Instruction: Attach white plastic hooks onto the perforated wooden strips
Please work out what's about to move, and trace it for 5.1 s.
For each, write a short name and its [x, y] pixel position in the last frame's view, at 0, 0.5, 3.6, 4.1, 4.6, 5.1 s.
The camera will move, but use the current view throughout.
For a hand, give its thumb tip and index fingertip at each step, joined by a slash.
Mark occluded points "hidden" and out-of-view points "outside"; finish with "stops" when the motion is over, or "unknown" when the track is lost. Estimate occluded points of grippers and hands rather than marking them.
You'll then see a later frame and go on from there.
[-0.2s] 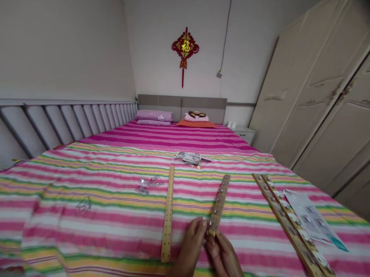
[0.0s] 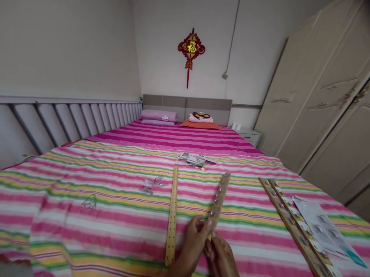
perforated wooden strip: [219, 203] [177, 181] hidden [182, 203] [181, 198] [181, 198]
left hand: [210, 219]/[207, 217] [174, 192]/[176, 200] [170, 191]/[173, 188] [182, 221]/[183, 208] [181, 215]/[183, 206] [182, 216]/[183, 206]

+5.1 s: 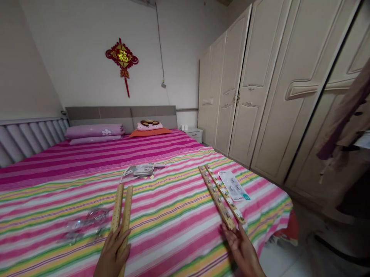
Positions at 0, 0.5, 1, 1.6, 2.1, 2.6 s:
perforated wooden strip: [216, 196] [207, 199] [164, 206] [101, 215] [105, 213] [105, 220]
left hand: [127, 244]/[130, 231] [126, 244]/[130, 231] [109, 242]/[113, 233] [72, 233]/[93, 232] [78, 225]/[93, 225] [76, 204]/[86, 209]
right hand: [233, 221]/[231, 223] [215, 228]/[212, 222] unknown

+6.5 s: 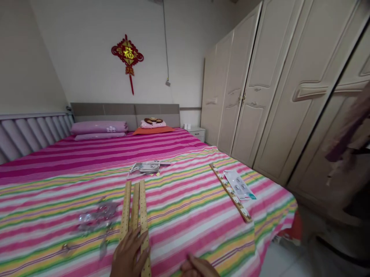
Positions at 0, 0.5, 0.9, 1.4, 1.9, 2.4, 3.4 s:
perforated wooden strip: [230, 192] [230, 192] [227, 191] [220, 194] [170, 201] [124, 191] [103, 215]
white plastic hook: [245, 212] [245, 212] [237, 211] [226, 211] [170, 223] [109, 250] [95, 256]
left hand: [146, 247]/[148, 234] [146, 250]/[149, 234] [146, 250]/[148, 235] [147, 251]/[149, 235] [144, 234]/[147, 226] [102, 227]/[109, 226] [89, 208]/[97, 213]
right hand: [190, 249]/[185, 264] [251, 217]/[247, 219] [240, 210]/[238, 208] [226, 213]/[224, 211] [170, 228]/[167, 222] [110, 229]/[116, 223] [93, 249]/[96, 247]

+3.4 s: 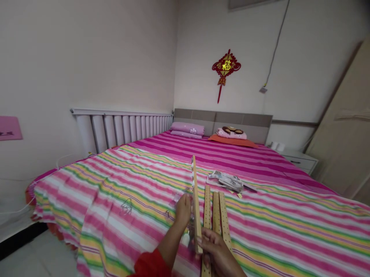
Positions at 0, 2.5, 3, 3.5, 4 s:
perforated wooden strip: [196, 205] hidden [242, 259] [233, 247] [233, 247]
left hand: [188, 192]/[191, 200] [183, 181]/[183, 181] [226, 258]/[224, 241] [233, 268]/[232, 247] [235, 270]/[235, 249]

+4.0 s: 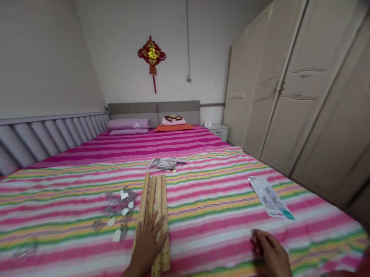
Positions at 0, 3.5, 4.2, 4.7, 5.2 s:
perforated wooden strip: [142, 212] [136, 229] stops
perforated wooden strip: [150, 209] [146, 227] stops
perforated wooden strip: [157, 209] [157, 209] [152, 228] stops
perforated wooden strip: [164, 215] [164, 215] [160, 225] [155, 232] [155, 232]
left hand: [163, 232]/[164, 217] [143, 274]/[135, 238] [145, 276]/[136, 239] outside/[138, 248] outside
right hand: [252, 228]/[253, 232] outside/[177, 256] [162, 248]/[158, 228] [166, 271]/[164, 258] unknown

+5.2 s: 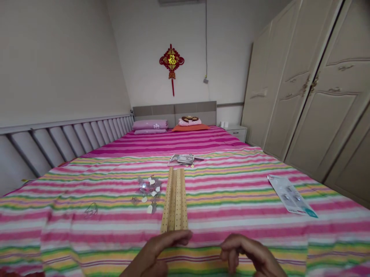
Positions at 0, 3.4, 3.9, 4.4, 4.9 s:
perforated wooden strip: [184, 204] hidden [196, 199] stops
white plastic hook: [150, 209] [150, 208] [152, 207] [152, 209] [143, 204]
left hand: [164, 259]/[180, 235] [148, 208]/[147, 205] [151, 207]/[149, 204] [151, 209]/[149, 206] [140, 205]/[139, 203]

